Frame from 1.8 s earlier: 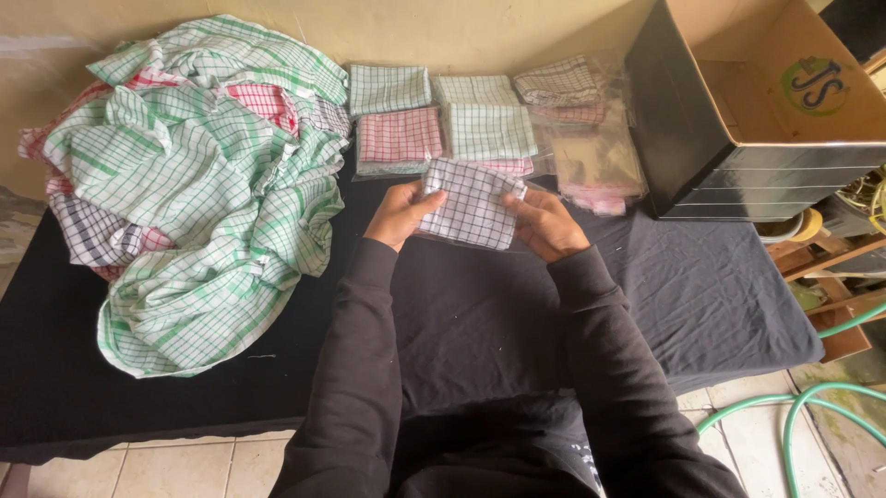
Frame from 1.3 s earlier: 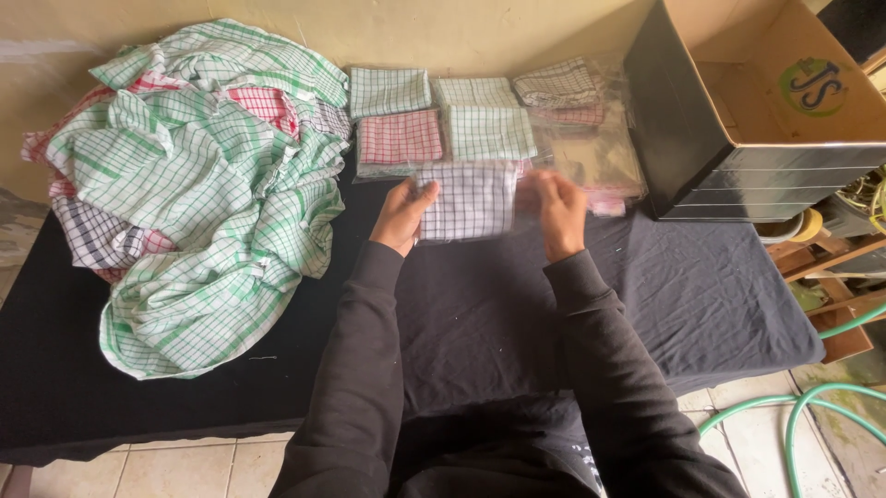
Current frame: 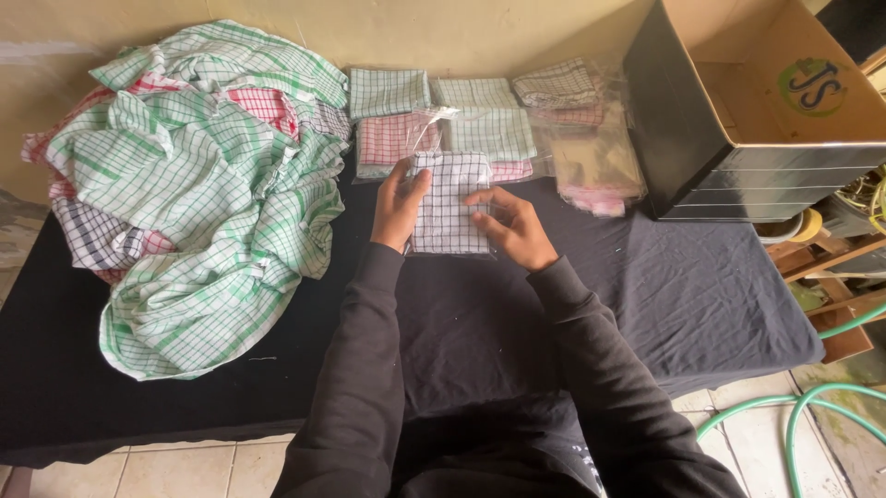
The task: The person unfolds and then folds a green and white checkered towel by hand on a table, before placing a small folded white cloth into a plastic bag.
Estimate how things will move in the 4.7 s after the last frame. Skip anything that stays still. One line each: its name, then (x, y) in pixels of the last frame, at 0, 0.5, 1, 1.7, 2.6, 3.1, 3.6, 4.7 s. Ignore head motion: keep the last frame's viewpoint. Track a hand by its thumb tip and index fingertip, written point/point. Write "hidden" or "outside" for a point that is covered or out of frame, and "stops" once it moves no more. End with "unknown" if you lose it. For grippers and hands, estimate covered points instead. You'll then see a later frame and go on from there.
black and white checkered cloth in plastic bag: (451, 203) (482, 87) (480, 85) (479, 82) (469, 82) (466, 80) (455, 78) (495, 80)
left hand: (431, 168)/(418, 154) (392, 170)/(411, 167) (415, 174)/(425, 173) (424, 181)/(431, 179) (430, 183)/(436, 181) (433, 185)/(437, 182) (433, 187)/(437, 184) (406, 191)/(413, 192)
right hand: (472, 215)/(465, 204) (492, 116)/(481, 94) (501, 109)/(502, 90) (512, 110)/(523, 102) (465, 107)/(468, 114) (460, 117)/(465, 125) (452, 111)/(457, 115) (546, 192)/(535, 186)

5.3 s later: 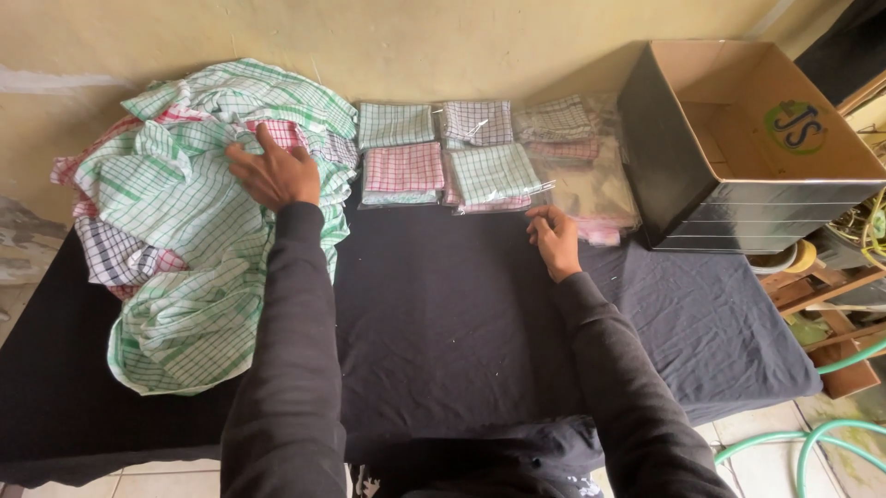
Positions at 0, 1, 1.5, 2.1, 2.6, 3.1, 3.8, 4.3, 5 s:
green and white checkered towel: (187, 194) (331, 138) (368, 194) (488, 205) (537, 196) (554, 212) (512, 229) (482, 302) (482, 293)
left hand: (293, 151)/(261, 130) outside (526, 133)/(558, 121) (444, 80)/(487, 62) (423, 105)/(421, 110) (346, 139)/(363, 137) (333, 121)/(338, 110) (371, 176)/(362, 181) (348, 174)/(343, 180)
right hand: (538, 220)/(527, 215) (527, 224)/(518, 222) (467, 238)/(478, 213) (571, 197)/(574, 194) (682, 146)/(686, 169) (733, 122)/(727, 149) (773, 112)/(761, 91) (606, 183)/(608, 181) (606, 187)/(598, 181)

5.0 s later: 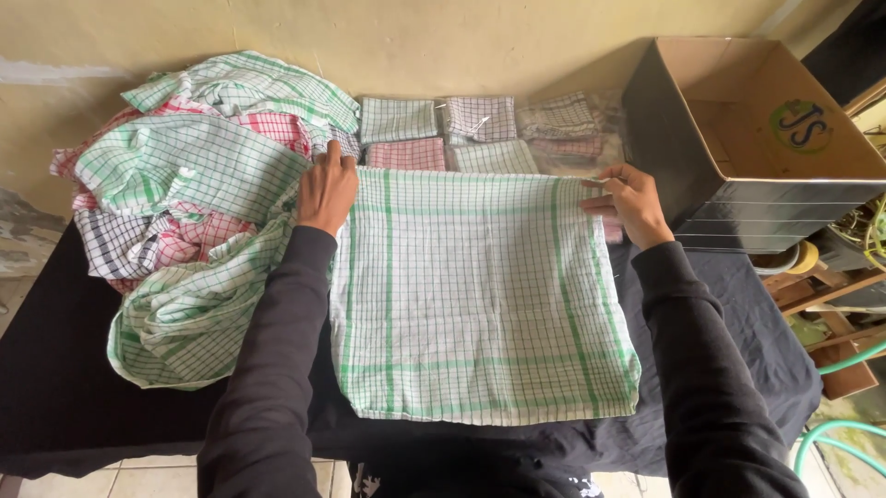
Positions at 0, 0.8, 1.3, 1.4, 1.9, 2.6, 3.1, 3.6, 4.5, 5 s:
green and white checkered towel: (480, 290) (483, 328) (482, 333) (481, 333) (479, 303) stops
left hand: (347, 169)/(341, 175) (336, 318)/(332, 324) (393, 267)/(376, 248) (388, 273)/(370, 259) (361, 220)/(347, 219) (339, 327)/(346, 308) (347, 342)/(346, 326) (340, 353)/(325, 343) (349, 231)/(343, 212) (393, 230)/(395, 216)
right hand: (607, 185)/(599, 179) (617, 310)/(608, 301) (571, 260)/(570, 238) (570, 268)/(573, 251) (585, 237)/(593, 227) (625, 343)/(638, 305) (629, 377)/(634, 396) (641, 400)/(669, 418) (597, 246)/(598, 229) (573, 232)/(566, 221)

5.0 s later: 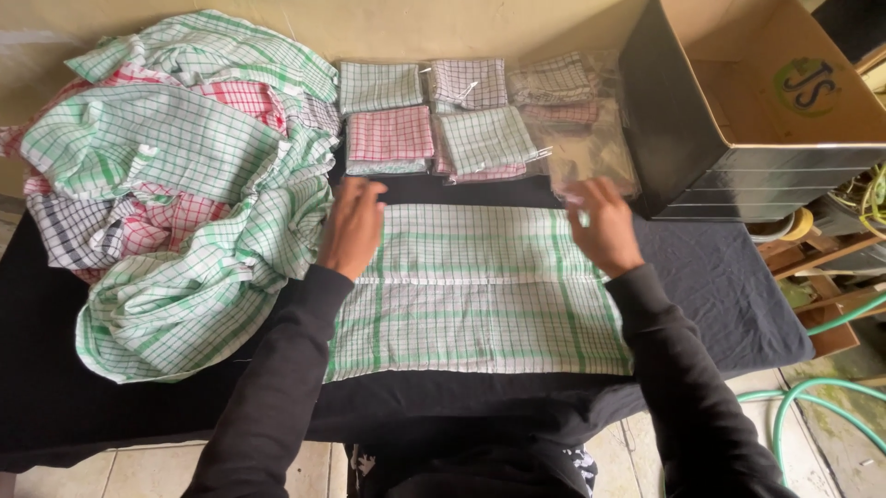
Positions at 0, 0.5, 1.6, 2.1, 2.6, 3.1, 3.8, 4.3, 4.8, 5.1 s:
green and white checkered towel: (475, 286) (471, 285) (469, 287) (469, 270) (472, 248) (469, 244) stops
left hand: (381, 205)/(382, 190) (406, 243)/(393, 209) (335, 371)/(336, 366) (326, 289)/(322, 282) (348, 212)/(349, 208) (339, 212)/(338, 216) (390, 214)/(399, 205) (405, 215)/(402, 212) (401, 205)/(404, 197) (407, 206)/(418, 197)
right hand: (572, 203)/(564, 191) (526, 243)/(528, 209) (622, 377)/(618, 369) (641, 277)/(640, 282) (598, 217)/(605, 209) (593, 211)/(592, 207) (552, 211)/(543, 199) (524, 217)/(528, 212) (528, 206)/(528, 202) (514, 217)/(505, 206)

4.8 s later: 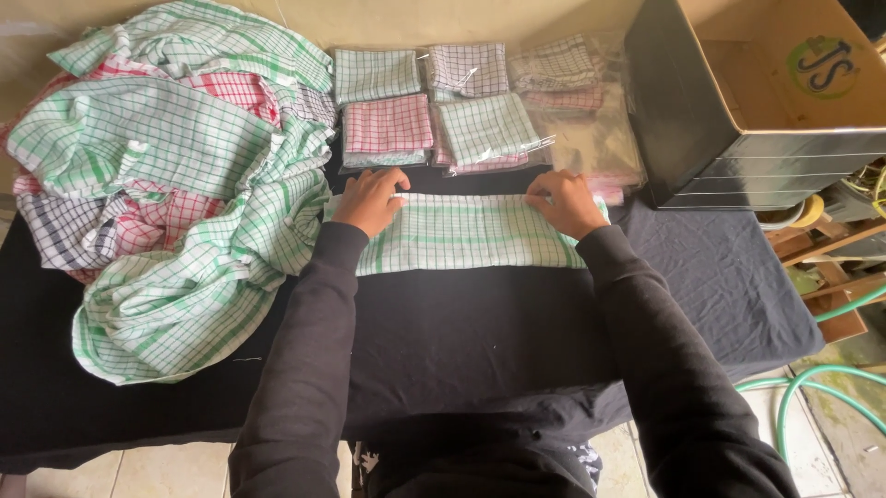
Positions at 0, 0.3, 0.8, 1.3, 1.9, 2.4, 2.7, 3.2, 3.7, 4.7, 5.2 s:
green and white checkered towel: (469, 232) (469, 235) (469, 236) (468, 236) (468, 236) (468, 237) (469, 238) (475, 238) (501, 243) (520, 230) (510, 240)
left hand: (399, 199)/(401, 191) (404, 200)/(415, 191) (419, 243)/(416, 208) (403, 231)/(416, 197) (410, 239)/(398, 202) (378, 219)/(357, 198) (350, 203)/(339, 191) (367, 180)/(354, 155) (491, 165)/(479, 140) (464, 263)/(459, 232) (437, 263)/(445, 237)
right hand: (529, 198)/(529, 194) (515, 210)/(506, 199) (539, 234)/(538, 197) (535, 216)/(522, 206) (519, 236)/(524, 199) (505, 219)/(494, 195) (427, 255)/(415, 234) (432, 224)/(415, 216) (464, 197)/(458, 195) (568, 204)/(572, 209) (553, 229)/(562, 217)

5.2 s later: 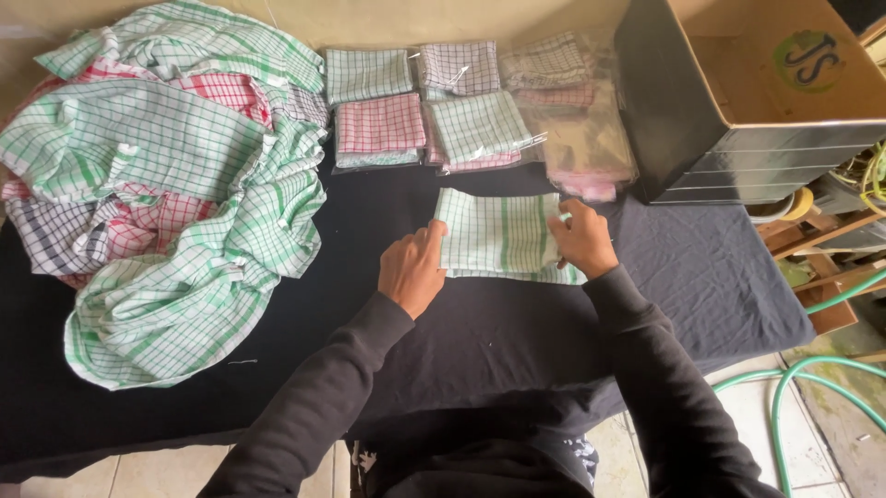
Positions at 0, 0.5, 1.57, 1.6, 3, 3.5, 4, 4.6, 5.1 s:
green and white checkered towel: (504, 237) (510, 238) (508, 247) (508, 246) (500, 246) (502, 247) (509, 247) (545, 236) (546, 240)
left hand: (431, 260)/(439, 234) (441, 266)/(446, 245) (466, 207)/(465, 183) (470, 205)/(467, 184) (473, 247)/(462, 210) (470, 206)/(442, 207) (472, 228)/(450, 179) (524, 263)/(518, 210) (517, 273)/(525, 263)
right hand: (546, 225)/(555, 213) (560, 237)/(570, 209) (574, 235)/(583, 209) (574, 235)/(583, 209) (532, 255)/(543, 220) (505, 200)/(497, 175) (493, 215)/(491, 204) (543, 201)/(543, 197) (558, 243)/(580, 194)

